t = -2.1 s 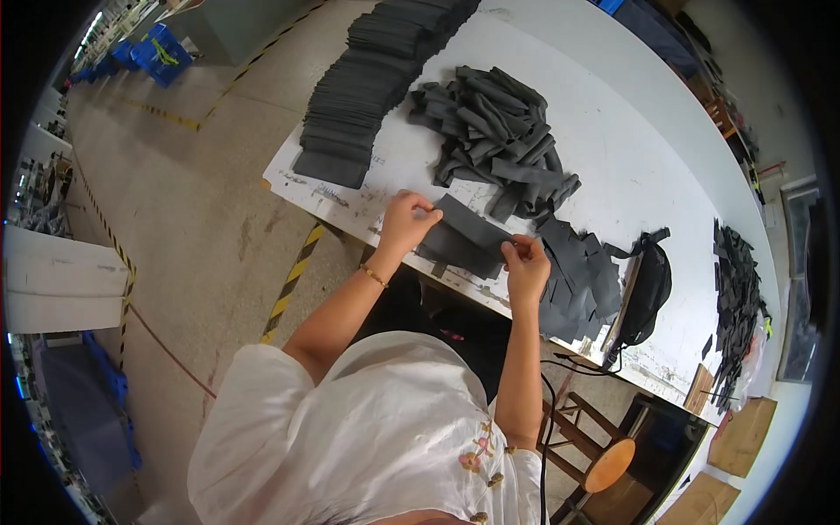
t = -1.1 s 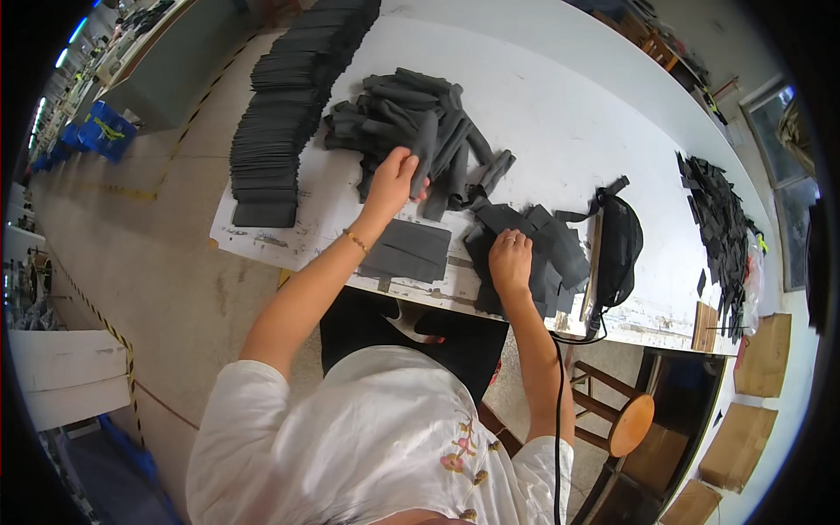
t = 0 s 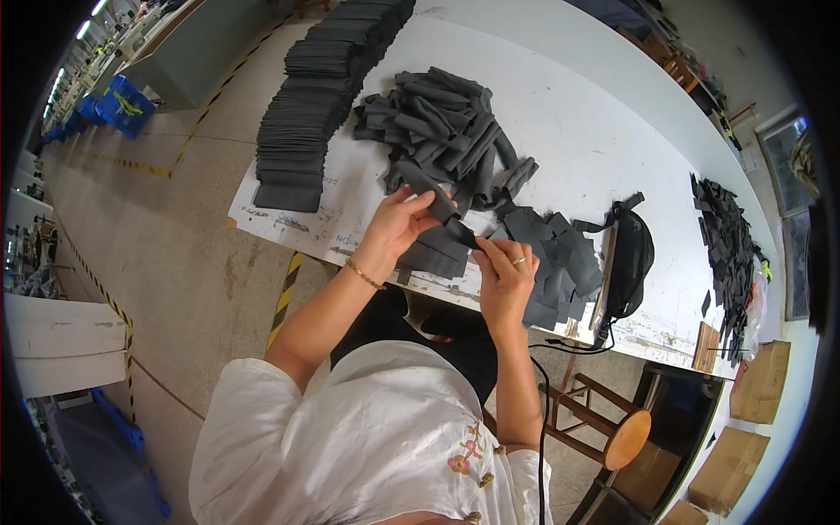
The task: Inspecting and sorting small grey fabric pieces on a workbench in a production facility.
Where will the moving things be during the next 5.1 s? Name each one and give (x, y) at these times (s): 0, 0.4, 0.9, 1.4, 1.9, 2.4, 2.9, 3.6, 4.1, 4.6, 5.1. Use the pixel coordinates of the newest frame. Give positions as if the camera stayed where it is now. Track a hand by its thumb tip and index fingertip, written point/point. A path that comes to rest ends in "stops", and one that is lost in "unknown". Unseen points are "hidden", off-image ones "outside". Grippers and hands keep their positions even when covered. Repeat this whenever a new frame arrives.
grey fabric sleeve: (424, 189) (433, 200) (406, 201) (401, 203) (405, 207) (400, 213) (396, 215) (392, 212) (423, 234) (435, 238) (435, 238)
left hand: (431, 194)/(435, 188) (435, 202)/(440, 189) (440, 198)/(455, 198) (425, 201)/(442, 204) (405, 178)/(428, 174) (416, 200)/(440, 198) (417, 202)/(440, 202) (390, 189)/(416, 183) (307, 179)/(322, 168) (433, 146)/(435, 139) (416, 114)/(413, 113)
right hand: (478, 255)/(484, 240) (494, 250)/(493, 237) (449, 256)/(462, 231) (446, 265)/(457, 254) (457, 265)/(463, 256) (451, 258)/(453, 253) (449, 252)/(450, 249) (445, 241)/(449, 244) (462, 249)/(464, 254) (533, 260)/(536, 263) (520, 249)/(521, 248)

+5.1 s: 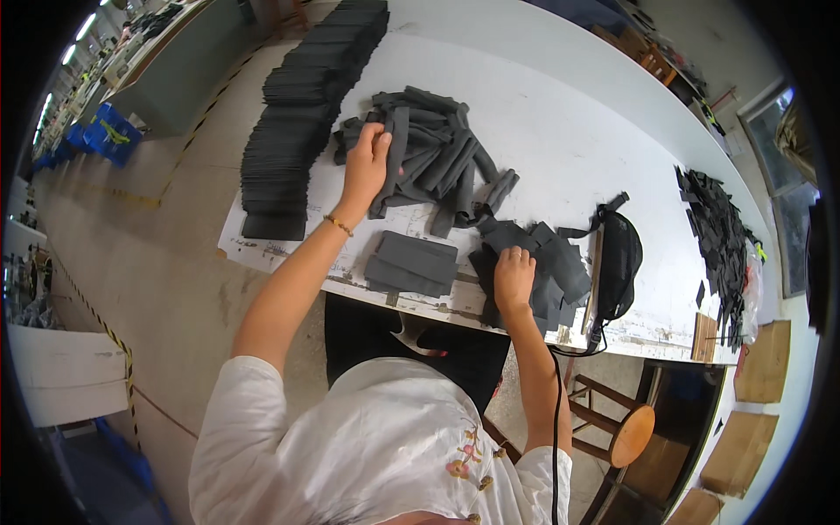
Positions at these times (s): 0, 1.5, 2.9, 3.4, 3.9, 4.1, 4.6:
grey fabric sleeve: (392, 157) (402, 211) (367, 232) (378, 242) (379, 242) (379, 240) (371, 236)
thin dark insert piece: (505, 241) (445, 248) hidden hidden hidden hidden hidden
left hand: (391, 136)/(388, 135) (410, 212)/(419, 211) (394, 224)/(417, 221) (378, 214)/(401, 210) (391, 223)/(413, 217) (390, 226)/(412, 220) (369, 214)/(396, 206)
right hand: (505, 259)/(506, 258) (457, 264)/(459, 246) (429, 277)/(430, 270) (436, 285)/(438, 278) (433, 277)/(437, 273) (430, 276)/(434, 272) (426, 256)/(434, 259)

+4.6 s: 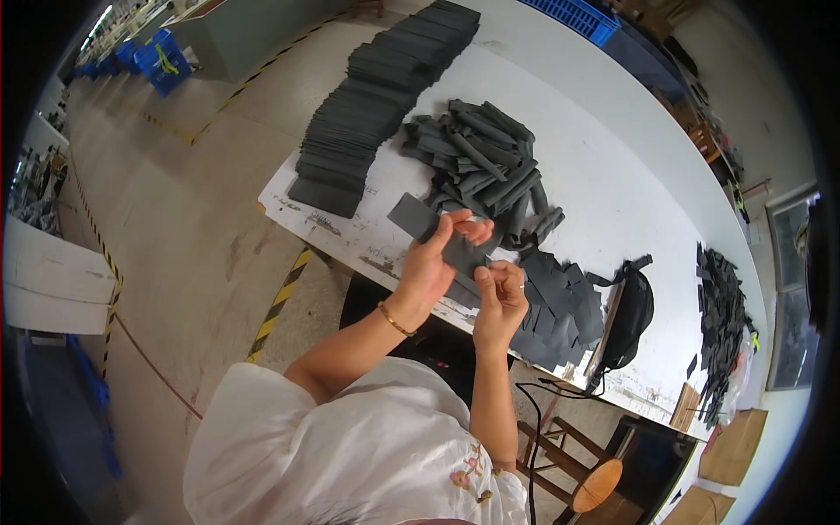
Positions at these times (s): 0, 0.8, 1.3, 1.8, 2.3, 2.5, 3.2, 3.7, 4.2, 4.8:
grey fabric sleeve: (440, 236) (461, 270) (469, 264) (465, 262) (464, 267) (464, 267) (455, 263) (468, 271) stops
grey fabric sleeve: hidden hidden hidden hidden hidden hidden hidden hidden (472, 164) (456, 230)
left hand: (443, 215)/(467, 215) (396, 190)/(406, 188) (440, 151)/(441, 151) (430, 287)/(437, 262) (424, 290)/(422, 254) (424, 293)/(422, 254) (435, 302)/(442, 289) (490, 150)/(472, 163) (468, 157)/(464, 154) (453, 231)/(458, 232)
right hand: (481, 270)/(486, 275) (497, 286)/(495, 295) (505, 274)/(503, 281) (479, 286)/(495, 265) (486, 306)/(498, 299) (478, 316)/(493, 307) (469, 288)/(475, 272) (563, 320)/(564, 320) (538, 296)/(547, 283) (540, 296)/(552, 297)

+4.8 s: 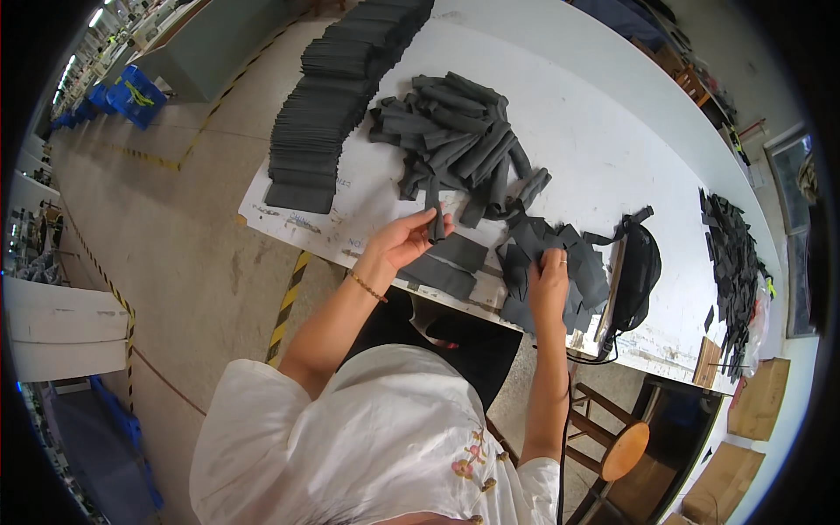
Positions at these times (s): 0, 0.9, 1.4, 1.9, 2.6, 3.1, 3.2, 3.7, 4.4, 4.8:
grey fabric sleeve: (433, 207) (423, 206) (424, 208) (428, 216) (435, 222) (418, 227) (413, 221) stops
thin dark insert piece: (530, 241) (479, 273) (458, 259) (465, 259) (473, 256) hidden hidden hidden hidden hidden
left hand: (429, 209)/(436, 209) (431, 210)/(435, 207) (435, 207)/(439, 206) (434, 208)/(445, 212) (444, 223)/(454, 219) (449, 228)/(459, 217) (437, 218)/(451, 216) (446, 231)/(465, 233) (427, 205)/(448, 201) (425, 206)/(445, 201)
right hand: (534, 263)/(545, 262) (478, 294)/(494, 266) (466, 277)/(474, 256) (477, 276)/(481, 258) (484, 273)/(486, 255) (446, 267)/(460, 246) (451, 275)/(465, 260) (450, 277)/(460, 266) (459, 267)/(463, 262) (455, 264)/(460, 259)

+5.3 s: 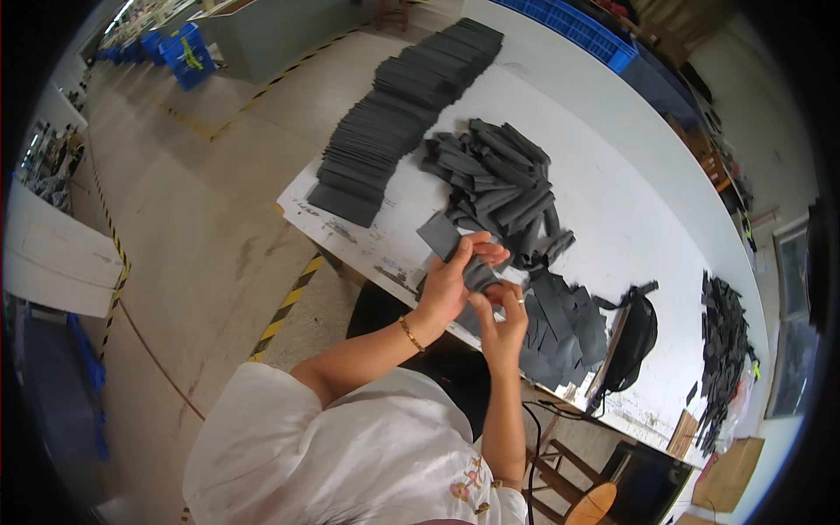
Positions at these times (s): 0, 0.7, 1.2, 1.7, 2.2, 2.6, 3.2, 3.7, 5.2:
grey fabric sleeve: (457, 253) (462, 273) (465, 287) (482, 286) stops
grey fabric sleeve: hidden hidden hidden hidden hidden (489, 215) (497, 224) (493, 229) (462, 245)
thin dark insert piece: hidden hidden hidden hidden (548, 295) (575, 297) (518, 305) (511, 287) hidden
left hand: (467, 239)/(488, 238) (439, 236)/(449, 236) (435, 240)/(446, 241) (466, 214)/(464, 209) (487, 196)/(479, 193) (478, 224)/(479, 221) (501, 235)/(507, 236) (499, 242)/(507, 241) (492, 260)/(508, 264)
right hand: (480, 295)/(491, 293) (490, 302)/(500, 297) (499, 300)/(494, 302) (528, 324)/(532, 328) (537, 314)/(545, 306) (569, 313)/(578, 303) (512, 322)/(535, 301) (519, 309)/(528, 297) (489, 307)/(500, 297)

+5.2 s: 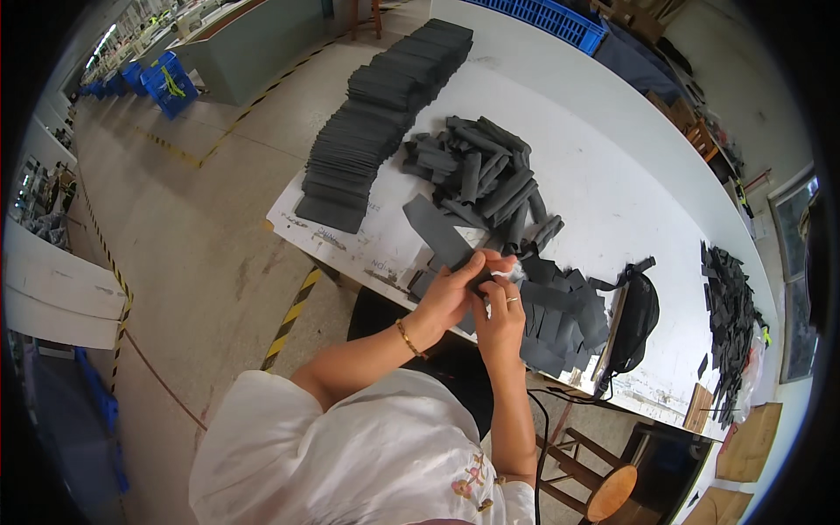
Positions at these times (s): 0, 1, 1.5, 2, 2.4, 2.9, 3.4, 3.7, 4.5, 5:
grey fabric sleeve: (445, 240) (446, 245) (446, 246) (422, 239) (447, 258) (453, 278) (444, 252) (461, 260) (453, 279) (450, 296)
left hand: (476, 251)/(492, 254) (463, 243)/(483, 245) (459, 236)/(483, 236) (401, 213)/(413, 212) (426, 225)/(438, 222) (427, 229)/(438, 229) (413, 214)/(425, 212) (425, 224)/(443, 224) (426, 254)/(426, 255) (417, 271)/(420, 274)
right hand: (479, 299)/(488, 288) (478, 291)/(485, 288) (491, 277)/(491, 283) (518, 291)/(516, 300) (480, 284)/(484, 281) (479, 302)/(483, 300) (465, 296)/(485, 284) (489, 299)/(491, 289) (482, 305)/(482, 302) (481, 315)/(482, 312)

